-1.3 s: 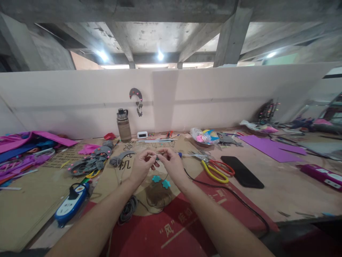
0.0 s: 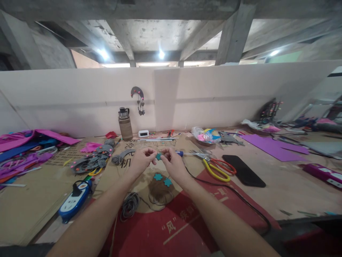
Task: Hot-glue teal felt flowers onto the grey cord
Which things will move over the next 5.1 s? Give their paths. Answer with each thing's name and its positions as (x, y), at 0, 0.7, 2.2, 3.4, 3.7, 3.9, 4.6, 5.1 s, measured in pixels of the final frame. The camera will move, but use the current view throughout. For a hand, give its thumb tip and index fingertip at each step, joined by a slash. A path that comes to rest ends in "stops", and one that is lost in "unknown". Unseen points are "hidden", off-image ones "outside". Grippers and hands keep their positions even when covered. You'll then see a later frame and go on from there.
teal felt flower: (158, 156) (149, 150) (146, 151) (157, 158) (159, 158) (160, 158) (157, 156) (155, 152)
grey cord: (153, 200) (154, 195) (150, 188) (158, 197) (159, 196) (158, 198) (159, 196) (156, 194)
left hand: (158, 152)/(157, 155) (147, 147)/(146, 149) (144, 148)/(142, 150) (156, 155)/(156, 157) (157, 154)/(160, 159) (160, 157)/(161, 156) (153, 154)/(155, 154) (152, 150)/(152, 151)
right hand: (162, 155)/(162, 153) (160, 157)/(159, 161) (156, 189)/(166, 202) (159, 157)/(158, 157) (161, 157)/(163, 159) (163, 156)/(163, 159) (159, 159)/(159, 161) (171, 150)/(167, 154)

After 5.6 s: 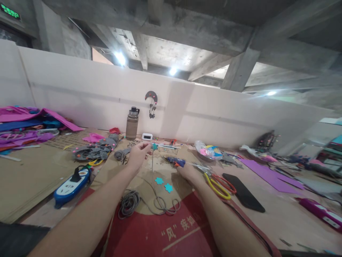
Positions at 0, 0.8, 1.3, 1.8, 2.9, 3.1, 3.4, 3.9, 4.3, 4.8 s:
teal felt flower: (155, 147) (154, 149) (154, 149) (155, 151) (155, 151) (153, 150) (153, 147) (155, 149) (160, 154) (161, 153)
blue hot glue gun: (177, 162) (181, 148) (177, 150) (174, 151) (173, 152) (175, 151) (180, 152) (175, 164) (185, 166) (185, 166)
left hand: (153, 145)/(153, 146) (152, 147)/(150, 149) (153, 147)/(151, 149) (154, 148)/(153, 150) (154, 148)/(152, 150) (152, 147)/(151, 148) (150, 146)/(151, 146) (153, 148)/(154, 148) (158, 152)/(161, 153) (158, 152)/(159, 152)
right hand: (179, 169)/(179, 169) (178, 158)/(179, 151) (173, 160)/(175, 148) (172, 161)/(175, 147) (172, 161)/(173, 148) (173, 161)/(174, 152) (179, 160)/(180, 156) (179, 161)/(183, 160) (160, 159)/(166, 155) (163, 154)/(163, 154)

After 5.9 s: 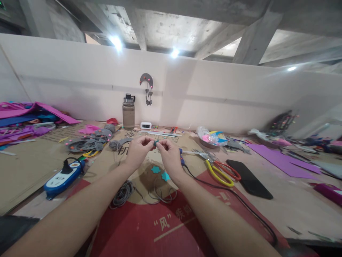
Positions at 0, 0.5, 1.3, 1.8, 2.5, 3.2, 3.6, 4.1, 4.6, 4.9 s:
teal felt flower: (156, 143) (156, 144) (156, 145) (159, 146) stops
left hand: (155, 141)/(155, 142) (155, 141)/(156, 143) (157, 142)/(157, 144) (160, 143)/(160, 145) (160, 144)/(160, 147) (160, 143)/(159, 148) (160, 145)/(160, 146) stops

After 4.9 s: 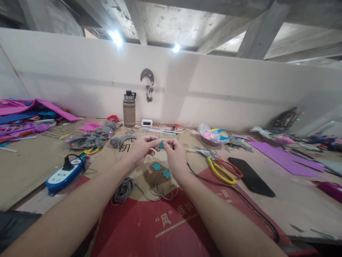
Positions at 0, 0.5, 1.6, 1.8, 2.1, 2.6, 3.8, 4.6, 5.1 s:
teal felt flower: (161, 145) (156, 142) (147, 136) (146, 135) (143, 133) (144, 134) (146, 134) (156, 141) (157, 142)
grey cord: (156, 187) (156, 186) (153, 178) (152, 178) (151, 175) (153, 176) (152, 177) (157, 183) (158, 185)
blue hot glue gun: hidden (181, 152) (173, 144) (174, 133) (168, 133) (164, 135) (171, 136) (180, 148) hidden
left hand: (162, 140)/(160, 142) (156, 137)/(155, 139) (147, 132)/(146, 135) (146, 132)/(145, 134) (142, 130)/(142, 132) (144, 130)/(144, 132) (146, 131)/(145, 133) (155, 138)/(155, 139) (159, 138)/(156, 140)
right hand: (164, 142)/(164, 144) (158, 145)/(161, 143) (173, 149)/(174, 149) (171, 144)/(171, 140) (164, 144)/(163, 138) (161, 145)/(162, 140) (166, 143)/(167, 143) (157, 144)/(162, 141) (160, 143)/(159, 142)

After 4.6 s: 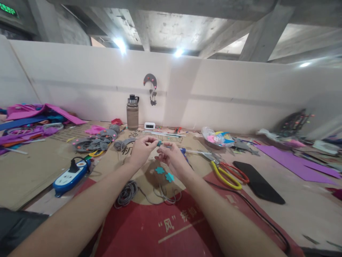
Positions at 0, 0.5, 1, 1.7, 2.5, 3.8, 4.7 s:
teal felt flower: (159, 143) (160, 145) (161, 145) (162, 148) (162, 148) (162, 151) (162, 150)
left hand: (158, 141)/(158, 141) (162, 141)/(159, 143) (162, 142)/(160, 143) (163, 145)/(161, 145) (161, 147)/(164, 143) (163, 147)/(164, 148) (161, 150)/(163, 150)

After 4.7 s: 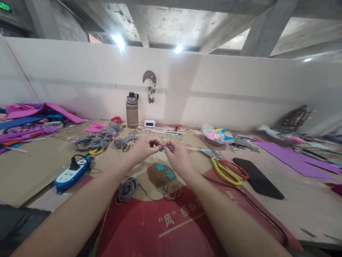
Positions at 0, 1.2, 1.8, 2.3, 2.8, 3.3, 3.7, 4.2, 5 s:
teal felt flower: (162, 148) (150, 134) (147, 134) (148, 135) (148, 134) (148, 134) (147, 133) (150, 135) (161, 143)
grey cord: (162, 187) (159, 177) (160, 177) (160, 177) (160, 177) (160, 177) (160, 177) (159, 178) (164, 180)
blue hot glue gun: hidden (176, 147) (173, 132) (168, 135) (168, 135) (169, 135) (169, 135) (174, 143) (183, 148)
left hand: (161, 147)/(163, 147) (149, 130)/(148, 130) (147, 130)/(146, 131) (148, 130)/(146, 132) (148, 130)/(147, 132) (148, 130)/(146, 132) (148, 130)/(146, 132) (150, 132)/(148, 133) (158, 143)/(161, 143)
right hand: (165, 146)/(163, 147) (178, 152)/(179, 152) (169, 140)/(168, 137) (165, 142)/(166, 138) (165, 143)/(166, 137) (165, 143)/(166, 137) (165, 143)/(166, 138) (172, 147)/(175, 149) (161, 145)/(166, 142)

